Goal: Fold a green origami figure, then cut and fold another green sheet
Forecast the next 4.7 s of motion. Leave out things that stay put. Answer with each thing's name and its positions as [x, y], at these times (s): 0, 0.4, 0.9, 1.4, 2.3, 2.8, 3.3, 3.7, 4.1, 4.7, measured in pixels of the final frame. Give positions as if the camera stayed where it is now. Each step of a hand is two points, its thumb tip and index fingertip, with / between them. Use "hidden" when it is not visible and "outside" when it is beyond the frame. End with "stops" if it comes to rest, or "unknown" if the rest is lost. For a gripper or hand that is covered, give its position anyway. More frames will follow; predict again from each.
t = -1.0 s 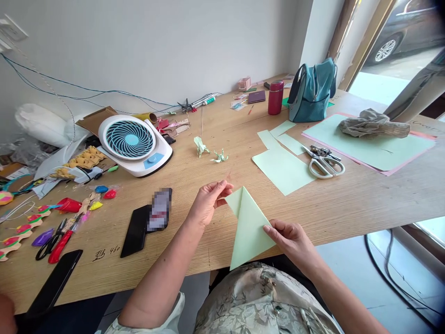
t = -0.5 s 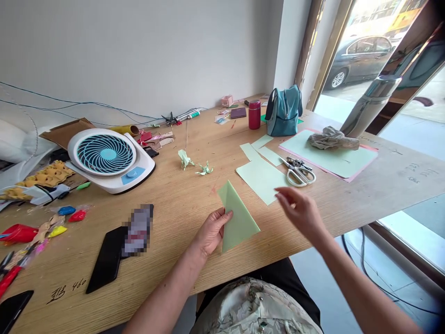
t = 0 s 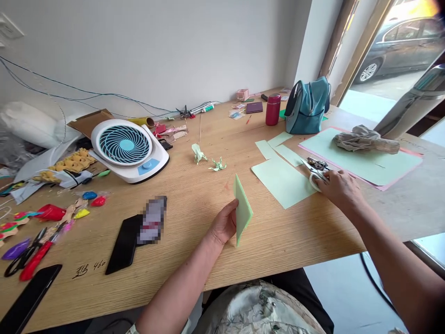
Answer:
folded green paper triangle: [243, 210] [233, 207] [233, 206] [237, 208] [238, 209] [237, 209] [239, 214] [240, 215] [242, 217] [240, 226]
large white-handled scissors: [317, 174] [306, 214] [292, 238] [273, 268] [276, 267] [277, 266] [275, 261] [274, 257] [271, 251] [269, 259]
left hand: [240, 200]/[243, 201] [232, 196]/[236, 199] [231, 196]/[234, 197] [234, 202]/[237, 198] [241, 212]/[241, 197] [242, 214]/[242, 197] [245, 219]/[245, 202] [246, 221]/[247, 204] [247, 224]/[248, 204] [240, 211]/[243, 211]
right hand: [316, 179]/[322, 177] [310, 223]/[298, 217] unknown

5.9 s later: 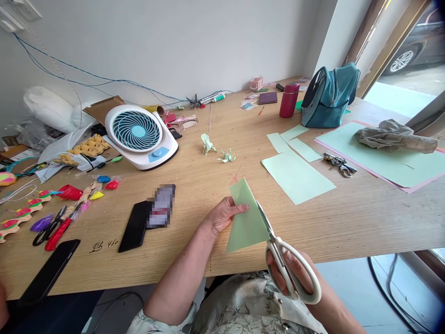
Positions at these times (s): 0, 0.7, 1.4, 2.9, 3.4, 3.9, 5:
folded green paper triangle: [247, 221] [248, 223] [247, 228] [248, 234] [253, 241] [253, 244] [255, 247]
right hand: [283, 250]/[267, 264] [278, 247]/[266, 262] [278, 250]/[265, 264] [277, 249]/[280, 283] [278, 248]/[280, 283] [278, 249]/[280, 284] [277, 251]/[285, 287]

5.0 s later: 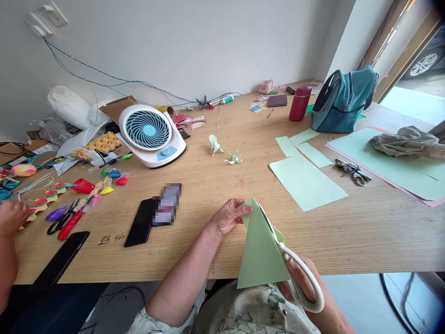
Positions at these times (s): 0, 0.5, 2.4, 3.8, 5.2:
folded green paper triangle: [260, 252] [262, 258] [259, 229] [255, 219] [249, 205]
large white-handled scissors: [285, 253] [283, 251] [377, 209] stops
narrow green paper strip: [279, 236] hidden hidden [315, 154] [316, 153]
left hand: [254, 209]/[254, 212] [256, 213]/[256, 216] [246, 195]/[245, 198] [239, 190]/[237, 189] [220, 180]/[227, 183]
right hand: [283, 259]/[290, 298] [281, 253]/[283, 282] [365, 214]/[367, 215] [315, 166]/[313, 164] [273, 214]/[266, 202]

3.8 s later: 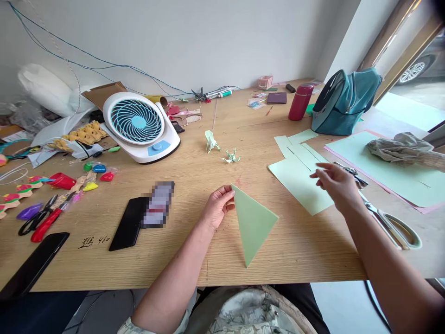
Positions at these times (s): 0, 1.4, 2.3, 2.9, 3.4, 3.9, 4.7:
folded green paper triangle: [253, 223] [247, 209] [246, 218] [249, 220] [249, 222] [253, 228] [253, 229]
left hand: [237, 192]/[235, 190] [217, 180]/[224, 184] [227, 183]/[228, 185] [267, 253]/[269, 222] [258, 237]/[267, 225] [254, 243]/[264, 234] [248, 228]/[244, 238]
right hand: [315, 168]/[313, 166] [272, 219]/[265, 206] [280, 219]/[264, 212] [272, 222]/[262, 218] [283, 231]/[272, 225] [278, 231]/[273, 232] [283, 226]/[281, 228]

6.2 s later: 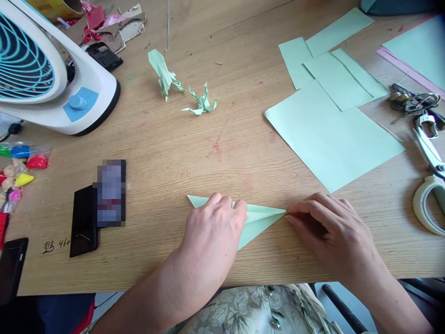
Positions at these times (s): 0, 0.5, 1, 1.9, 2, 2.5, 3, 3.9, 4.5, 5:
folded green paper triangle: [250, 221] [247, 220] [243, 222] stops
left hand: [235, 217]/[234, 226] [234, 215]/[232, 225] [235, 209]/[232, 215] [230, 204]/[228, 211] stops
right hand: [290, 215]/[290, 215] [289, 210]/[289, 216] [284, 209]/[292, 217] [279, 208]/[294, 217] [278, 208]/[295, 218] [289, 236]/[281, 218] [286, 235]/[281, 210] [288, 231]/[285, 204] [297, 233]/[289, 208] [295, 232]/[288, 206]

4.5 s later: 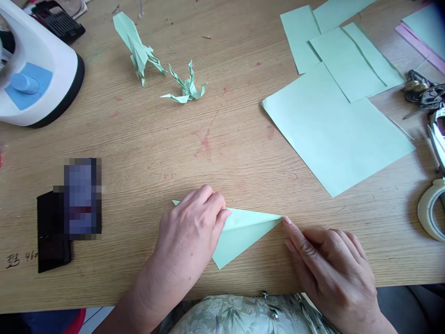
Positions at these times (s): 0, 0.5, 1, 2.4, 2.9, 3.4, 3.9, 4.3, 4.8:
folded green paper triangle: [234, 230] [234, 230] [234, 230] [227, 233] [227, 233] [227, 234] [232, 226] [246, 228] [249, 228]
left hand: [221, 209]/[218, 218] [221, 210]/[218, 218] [222, 209]/[219, 217] [207, 208]/[207, 216] [205, 208]/[206, 216] [213, 216]/[223, 220] [222, 249]/[247, 224] [234, 253]/[245, 223] [247, 282]/[249, 226]
right hand: [295, 241]/[289, 219] [293, 240]/[288, 216] [284, 242]/[277, 215] stops

